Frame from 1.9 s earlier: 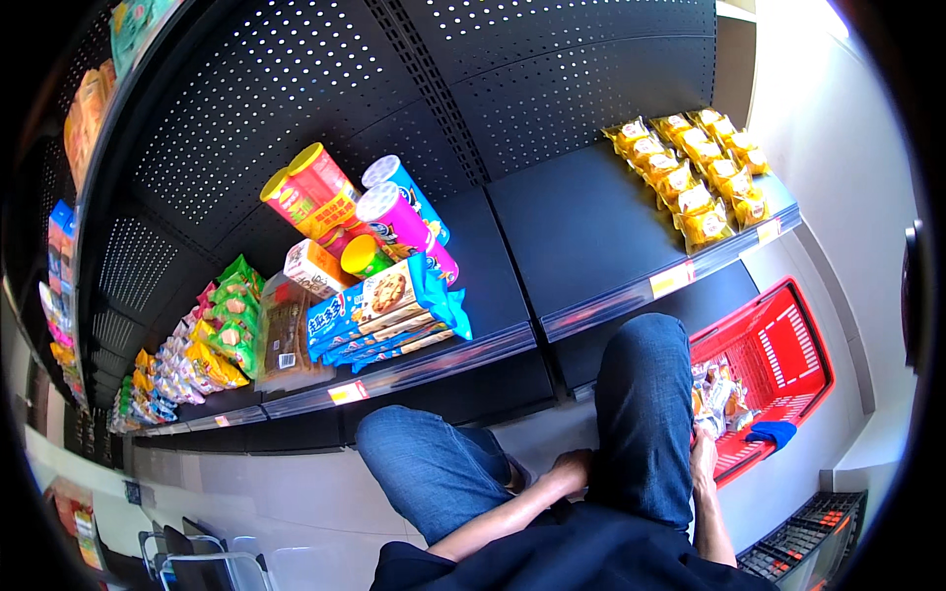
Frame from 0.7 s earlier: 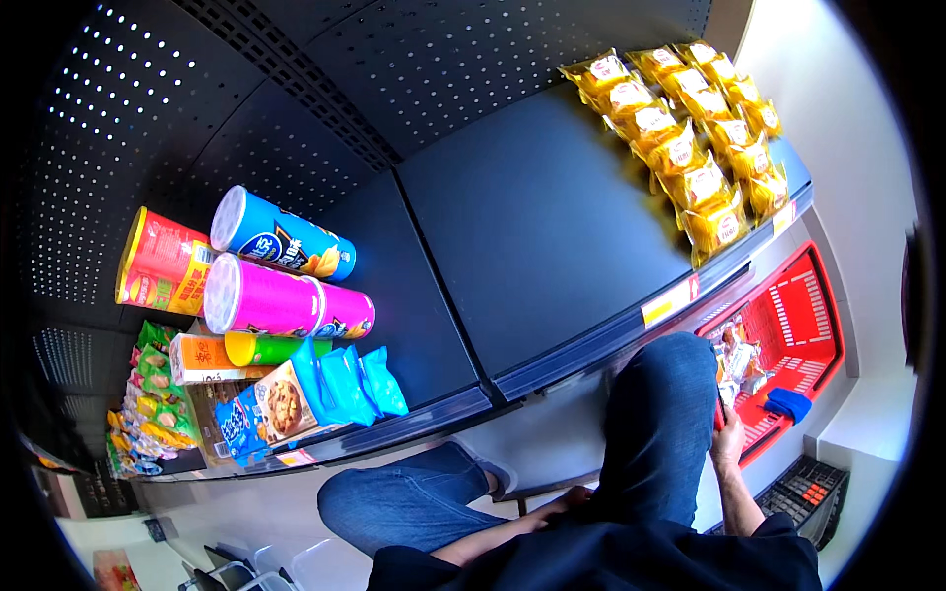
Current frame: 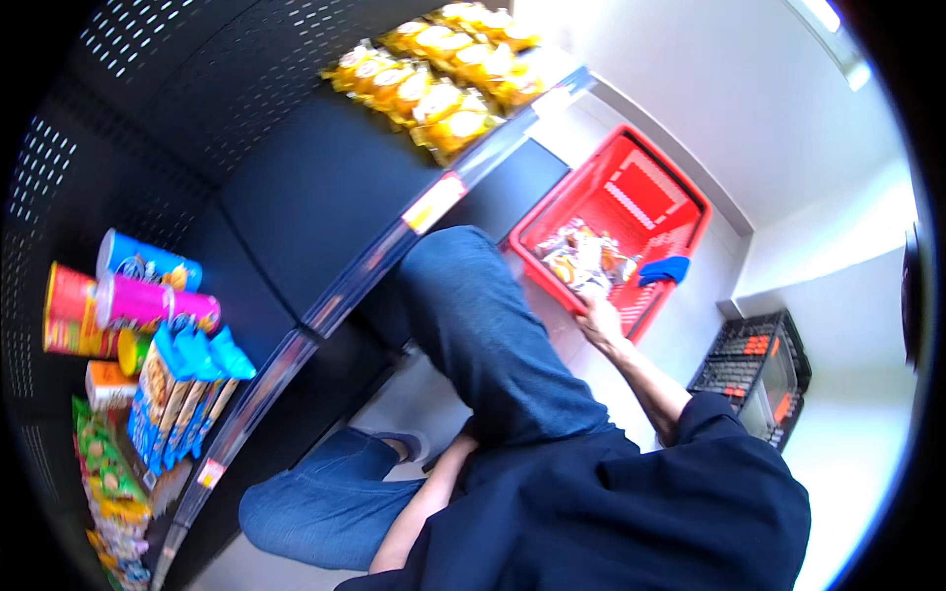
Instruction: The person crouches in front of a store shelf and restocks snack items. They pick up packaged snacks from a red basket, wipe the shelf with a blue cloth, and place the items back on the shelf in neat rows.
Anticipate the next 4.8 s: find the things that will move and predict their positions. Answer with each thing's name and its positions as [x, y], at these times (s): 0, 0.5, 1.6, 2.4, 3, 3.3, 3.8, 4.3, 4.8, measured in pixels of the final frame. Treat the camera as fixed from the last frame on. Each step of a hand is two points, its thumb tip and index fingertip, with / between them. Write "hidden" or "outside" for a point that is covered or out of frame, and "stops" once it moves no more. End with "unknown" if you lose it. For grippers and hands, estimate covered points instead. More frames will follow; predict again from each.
orange cake snack packet: hidden [588, 262] [426, 223] [282, 199] [246, 204] [227, 202] [224, 201] stops
left hand: [483, 415]/[475, 406] [458, 400]/[452, 398] [385, 225]/[381, 200] [260, 225]/[252, 219] [233, 228]/[229, 219] [223, 227]/[212, 217] [227, 221]/[209, 216] [232, 218]/[207, 217] [235, 213]/[207, 206]
right hand: [573, 313]/[574, 295] [577, 277]/[579, 286] [472, 191]/[470, 182] [297, 163]/[306, 168] [262, 198]/[262, 182] [247, 201]/[244, 183] [242, 197]/[241, 182] [244, 195]/[240, 183] [248, 180]/[246, 174]

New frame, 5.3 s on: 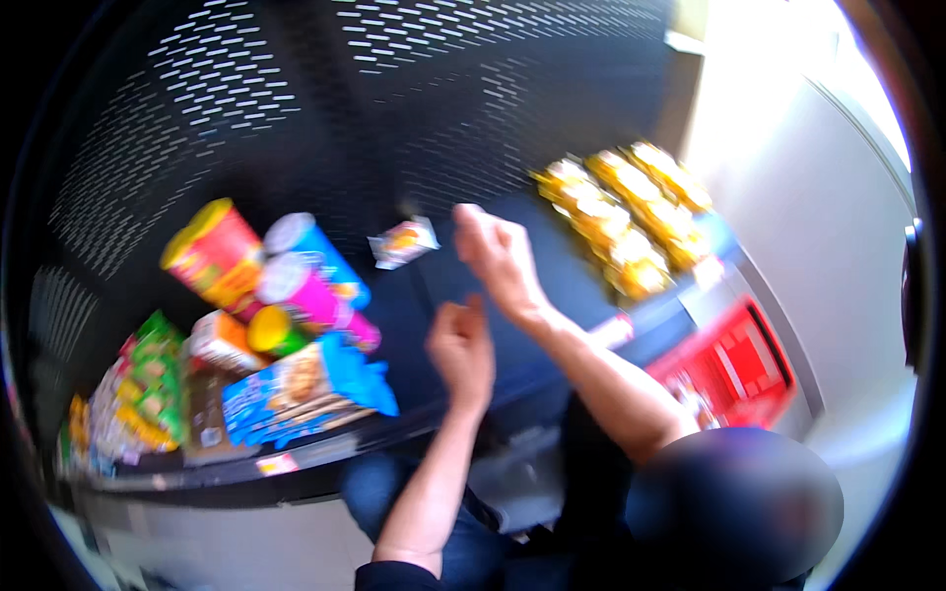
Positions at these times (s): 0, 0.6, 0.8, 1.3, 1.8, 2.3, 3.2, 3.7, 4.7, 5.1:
orange cake snack packet: hidden hidden [685, 404] [680, 411] [681, 416] [586, 439] [500, 374] [444, 303] [410, 261] [410, 264]
left hand: [480, 296]/[475, 326] [497, 376]/[505, 400] [506, 384]/[508, 406] [517, 387]/[519, 409] [670, 437]/[665, 373] [582, 419]/[564, 383] [475, 397]/[460, 380] [421, 321]/[416, 316] [396, 274]/[386, 270] [396, 278]/[383, 272]
right hand: [478, 209]/[475, 252] [703, 399]/[713, 395] [675, 409]/[710, 404] [685, 414]/[683, 409] [716, 421]/[672, 409] [646, 420]/[595, 426] [530, 374]/[526, 353] [471, 303]/[480, 296] [437, 264]/[437, 262] [438, 264]/[438, 260]

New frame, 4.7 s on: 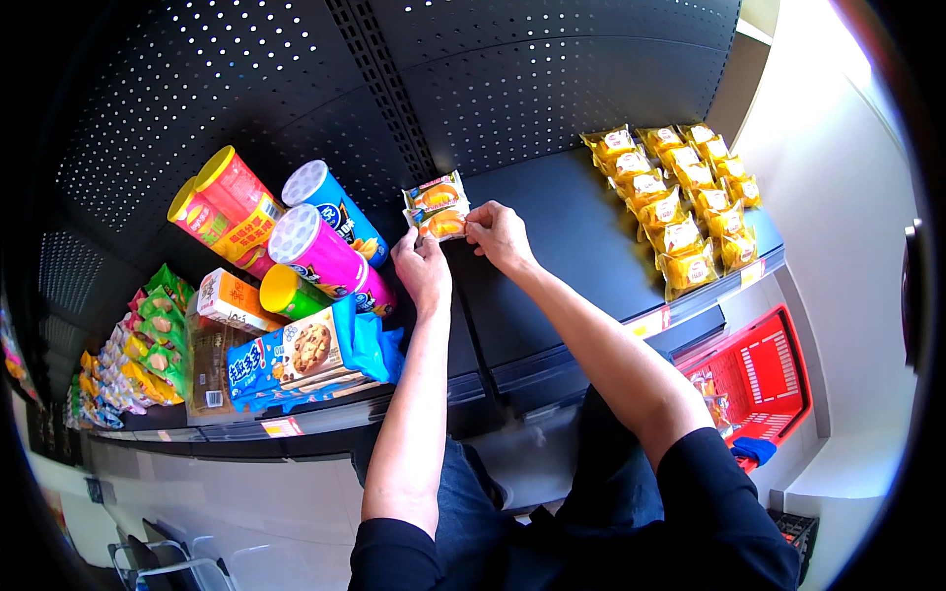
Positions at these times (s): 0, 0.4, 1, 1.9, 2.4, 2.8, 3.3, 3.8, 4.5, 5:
orange cake snack packet: hidden hidden hidden hidden hidden hidden [697, 390] [715, 404] [567, 383] [462, 262]
left hand: [424, 232]/[413, 227] [423, 237]/[410, 229] [429, 244]/[417, 231] [434, 249]/[419, 237] [477, 261]/[490, 283] [500, 305]/[498, 354] [511, 364]/[505, 406] [568, 384]/[559, 422] [560, 406]/[548, 375] [449, 281]/[421, 262]
right hand: [470, 226]/[469, 223] [470, 226]/[471, 221] [466, 229]/[464, 226] [468, 229]/[466, 219] [587, 238]/[576, 273] [726, 390]/[723, 387] [672, 407]/[693, 387] [723, 409]/[720, 398] [615, 393]/[603, 358] [487, 260]/[496, 259]

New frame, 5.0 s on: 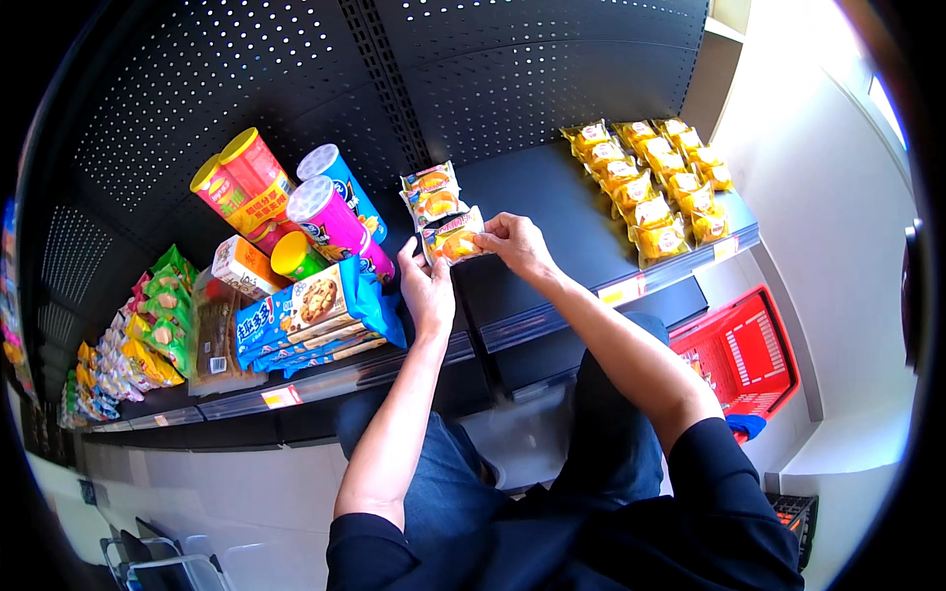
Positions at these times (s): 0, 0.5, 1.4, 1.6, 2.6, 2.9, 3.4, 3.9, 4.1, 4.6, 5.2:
orange cake snack packet: hidden hidden hidden hidden hidden hidden hidden [666, 369] [666, 369] [659, 375] [729, 357]
left hand: [442, 256]/[417, 240] [434, 244]/[412, 226] [432, 236]/[418, 229] [432, 238]/[419, 230] [425, 236]/[414, 222] [425, 237]/[413, 223] [463, 242]/[447, 218] [492, 294]/[492, 312] [502, 326]/[495, 349] [527, 355]/[508, 385] [600, 365]/[583, 376]
right hand: [476, 237]/[485, 237] [459, 228]/[471, 227] [462, 224]/[473, 217] [464, 227]/[476, 219] [460, 224]/[471, 205] [459, 226]/[466, 208] [493, 200]/[493, 205] [711, 376]/[707, 367] [686, 378]/[687, 366] [669, 366]/[672, 366] [734, 381]/[741, 378]

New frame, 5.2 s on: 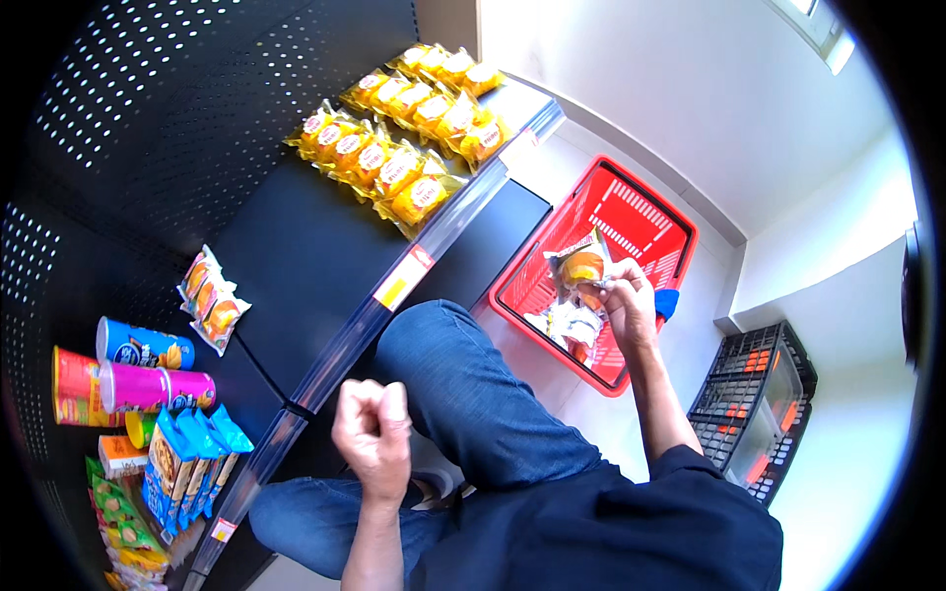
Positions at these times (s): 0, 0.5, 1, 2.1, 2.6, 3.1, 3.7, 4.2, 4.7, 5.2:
orange cake snack packet: [581, 269] [368, 379] [266, 355] [254, 323] [254, 327] [252, 331] [248, 336] [244, 338] [235, 342] [235, 342]
left hand: [395, 390]/[385, 409] [375, 409]/[354, 375] [260, 374]/[259, 361] [243, 343]/[229, 338] [238, 343]/[225, 336] [235, 347]/[215, 341] [242, 352]/[212, 343] [236, 357]/[208, 346] [258, 377]/[257, 366] [326, 402]/[341, 420]
right hand: [608, 284]/[615, 277] [442, 368]/[442, 346] [291, 335]/[298, 329] [268, 303]/[269, 291] [265, 303]/[267, 295] [264, 309]/[266, 299] [265, 315]/[263, 306] [266, 312]/[262, 300] [402, 271]/[400, 285] [572, 327]/[582, 306]

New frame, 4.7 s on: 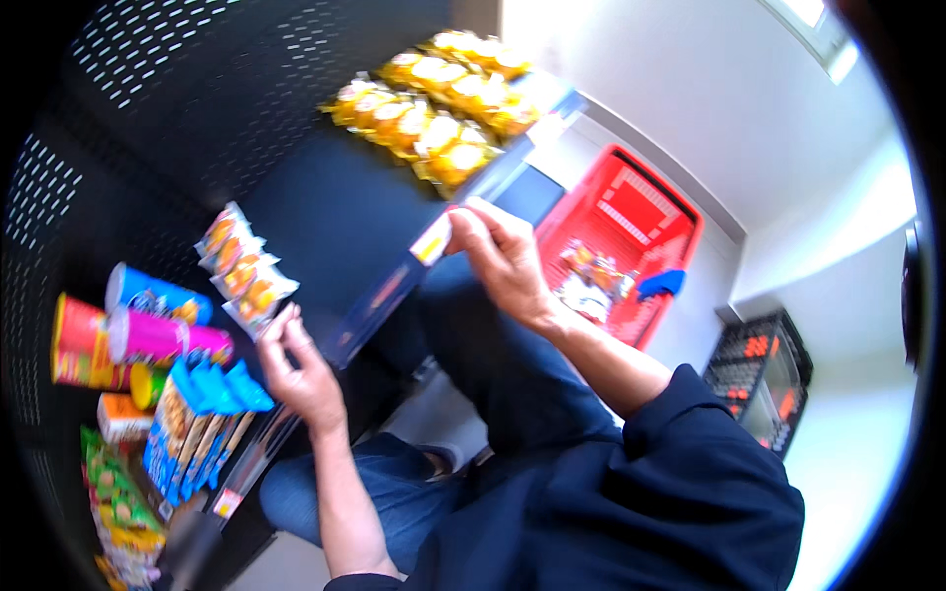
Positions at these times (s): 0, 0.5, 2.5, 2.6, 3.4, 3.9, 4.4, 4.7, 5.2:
orange cake snack packet: hidden [598, 298] [284, 316] stops
orange cake snack packet: hidden hidden hidden hidden hidden [606, 274] [604, 277] [606, 276] [541, 228]
left hand: [292, 323]/[291, 313] [363, 350]/[374, 373] [285, 342]/[270, 337] [290, 341]/[272, 337] [312, 354]/[289, 342] [387, 366]/[398, 377] [430, 368]/[431, 382] [440, 364]/[438, 379] [461, 341]/[440, 322]
right hand: [459, 216]/[452, 233] [585, 307]/[594, 288] [307, 305]/[310, 277] [308, 305]/[310, 275] [319, 297]/[307, 268] [603, 264]/[615, 252] [597, 278]/[606, 262] [603, 271]/[612, 261] [553, 215]/[551, 187]

